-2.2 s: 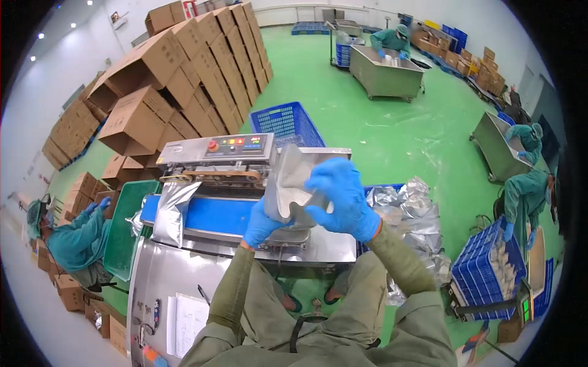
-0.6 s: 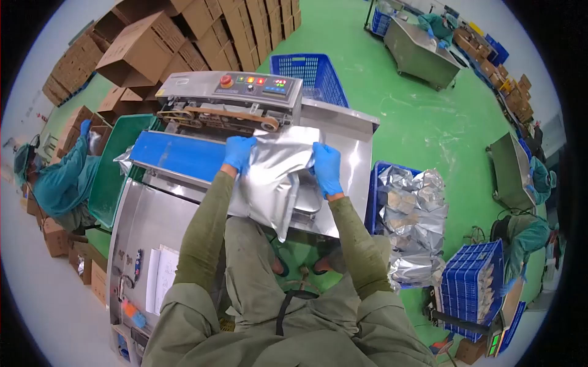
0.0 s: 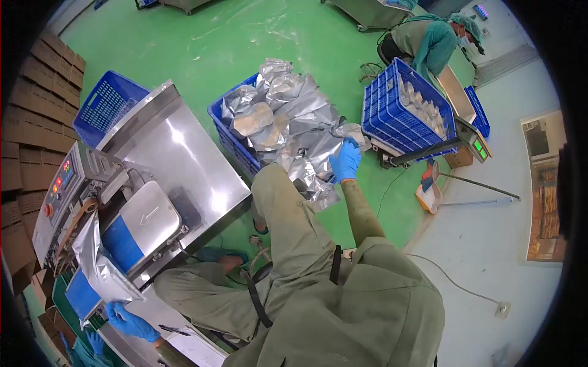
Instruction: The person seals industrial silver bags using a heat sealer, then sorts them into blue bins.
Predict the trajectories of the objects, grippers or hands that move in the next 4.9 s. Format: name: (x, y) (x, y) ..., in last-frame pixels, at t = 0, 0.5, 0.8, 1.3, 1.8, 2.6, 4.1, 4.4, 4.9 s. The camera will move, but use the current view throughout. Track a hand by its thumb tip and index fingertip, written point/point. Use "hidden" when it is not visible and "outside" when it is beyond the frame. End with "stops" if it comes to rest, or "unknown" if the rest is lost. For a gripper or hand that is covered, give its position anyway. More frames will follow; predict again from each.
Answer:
silver foil bag: (101, 264) (85, 293) (85, 293) (85, 293) (85, 293) hidden hidden hidden hidden
silver foil bag: (333, 149) (301, 158) (61, 272) (82, 256) (86, 277) (122, 244) hidden hidden hidden
silver foil bag: hidden hidden hidden hidden hidden hidden (101, 229) (87, 252) (90, 259)
left hand: (115, 306)/(110, 302) (192, 250)/(162, 238) (148, 219)/(119, 194) (108, 255)/(92, 240) (90, 259)/(82, 252) (96, 228)/(102, 233) (139, 245)/(115, 230) (104, 264)/(92, 248) (96, 268)/(86, 254)
right hand: (334, 149)/(345, 143) (282, 150)/(294, 146) (117, 267)/(106, 256) (116, 206)/(114, 198) (127, 197)/(120, 192) (115, 186)/(122, 195) (76, 207)/(65, 184) (99, 250)/(100, 222) (113, 248)/(116, 237)

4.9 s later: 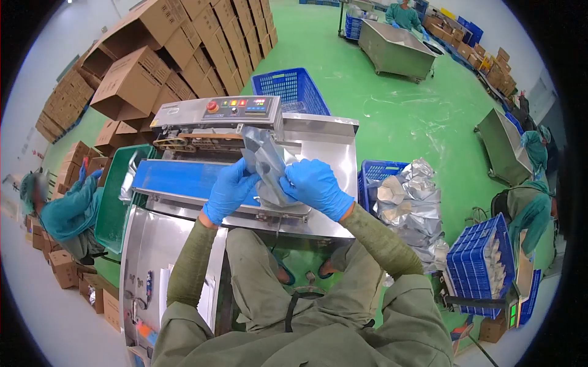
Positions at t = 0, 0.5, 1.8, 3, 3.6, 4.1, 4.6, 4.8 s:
silver foil bag: (267, 167) (270, 163) (257, 181) (130, 179) (130, 179) (130, 179) hidden hidden
silver foil bag: hidden hidden hidden (284, 159) (283, 184) (285, 187) (258, 181) (133, 174)
left hand: (260, 176)/(261, 161) (247, 180)/(247, 169) (218, 158)/(221, 161) (277, 193)/(270, 169) (249, 178)/(251, 162) (261, 159)/(262, 167) (225, 155)/(225, 163) (200, 181)/(201, 180)
right hand: (283, 180)/(294, 177) (307, 177)/(313, 175) (300, 148)/(300, 157) (317, 164)/(320, 148) (324, 174)/(325, 167) (317, 158)/(313, 164) (300, 151)/(297, 159) (377, 180)/(381, 182)

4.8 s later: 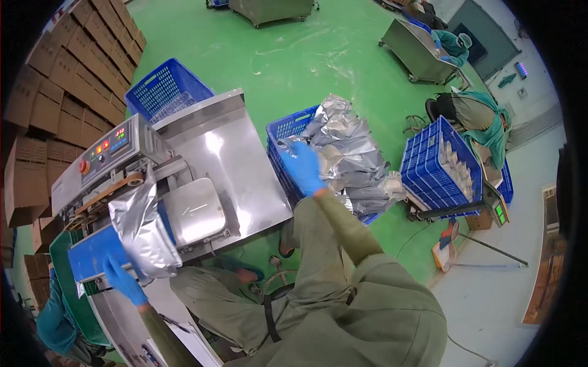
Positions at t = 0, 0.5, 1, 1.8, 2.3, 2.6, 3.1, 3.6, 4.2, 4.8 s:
silver foil bag: hidden (326, 148) (207, 147) (196, 209) (192, 210) (180, 217) (65, 276) stops
silver foil bag: hidden hidden hidden hidden hidden hidden hidden (321, 169) (164, 247) (142, 312)
left hand: (110, 256)/(112, 253) (165, 289)/(162, 285) (207, 214)/(192, 191) (143, 236)/(140, 223) (151, 197)/(153, 207) (137, 197)/(137, 201) (125, 294)/(122, 292) (176, 293)/(170, 288) (190, 222)/(177, 202) (143, 236)/(137, 224)
right hand: (282, 150)/(290, 149) (307, 153)/(313, 154) (170, 279)/(169, 267) (228, 184)/(224, 178) (193, 168)/(197, 180) (178, 171)/(180, 178) (332, 187)/(338, 189) (315, 155)/(319, 160) (202, 224)/(204, 209) (235, 178)/(230, 169)

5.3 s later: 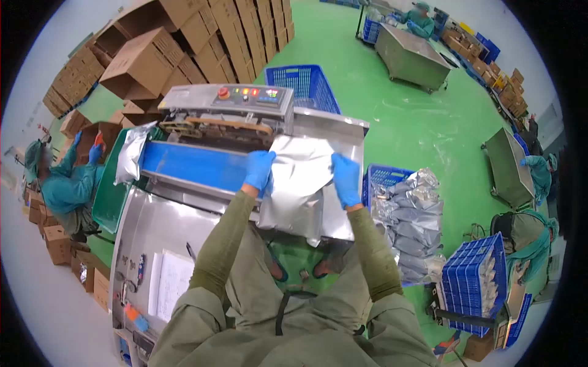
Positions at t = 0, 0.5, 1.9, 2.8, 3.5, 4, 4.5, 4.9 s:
silver foil bag: (298, 186) (271, 178) (133, 149) (133, 149) (133, 149) (133, 149) hidden hidden
silver foil bag: hidden hidden (448, 173) (314, 156) (313, 176) (277, 180) (137, 154) (137, 154)
left hand: (274, 153)/(272, 162) (246, 141)/(244, 149) (340, 218)/(333, 186) (287, 166)/(290, 143) (278, 151)/(277, 159) (254, 144)/(253, 148) (189, 174)/(191, 174) (240, 214)/(238, 207)
right hand: (335, 155)/(331, 163) (302, 146)/(299, 149) (420, 181)/(417, 175) (342, 162)/(345, 157) (354, 157)/(349, 164) (314, 146)/(313, 158) (384, 238)/(388, 236) (409, 233)/(412, 236)

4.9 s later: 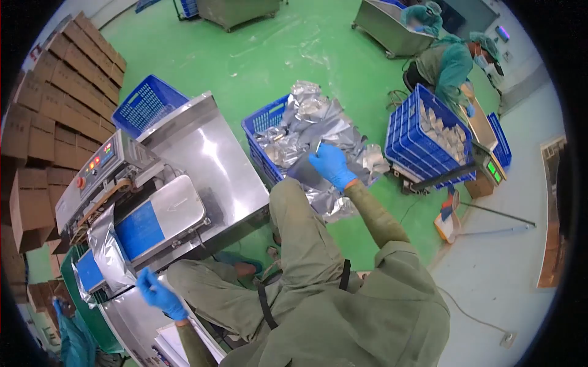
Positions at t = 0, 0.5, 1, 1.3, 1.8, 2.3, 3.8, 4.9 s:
silver foil bag: (314, 165) hidden (40, 292) (42, 313) (97, 254) (115, 236) (57, 312) (57, 312)
silver foil bag: hidden hidden hidden hidden hidden hidden (280, 147) (174, 193)
left hand: (152, 271)/(147, 266) (180, 207)/(161, 180) (126, 231)/(119, 218) (119, 229)/(113, 220) (135, 200)/(141, 207) (117, 215)/(122, 217) (227, 232)/(194, 211) (118, 229)/(110, 217)
right hand: (310, 158)/(316, 157) (125, 199)/(123, 178) (163, 183)/(167, 177) (172, 182)/(170, 175) (171, 162)/(178, 172) (146, 178)/(151, 184) (256, 170)/(254, 153) (177, 177)/(171, 168)

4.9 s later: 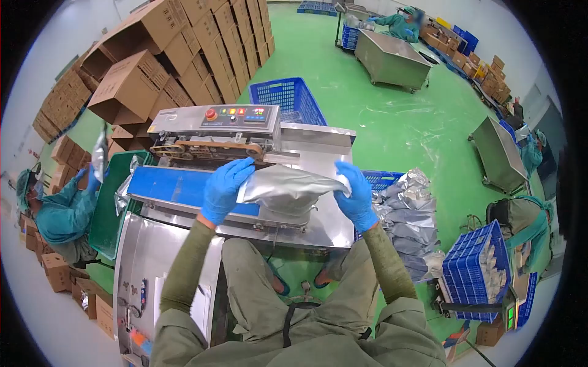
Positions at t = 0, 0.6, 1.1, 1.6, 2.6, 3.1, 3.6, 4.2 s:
silver foil bag: (292, 189) (281, 201) (220, 199) (160, 185) (160, 185) (160, 185) (160, 185) hidden
silver foil bag: hidden hidden hidden hidden (279, 187) (276, 204) (291, 193) (242, 194)
left hand: (248, 181)/(253, 167) (255, 169)/(255, 175) (202, 173)/(206, 176) unknown
right hand: (334, 185)/(336, 176) (313, 167)/(311, 177) (320, 158)/(318, 163) unknown

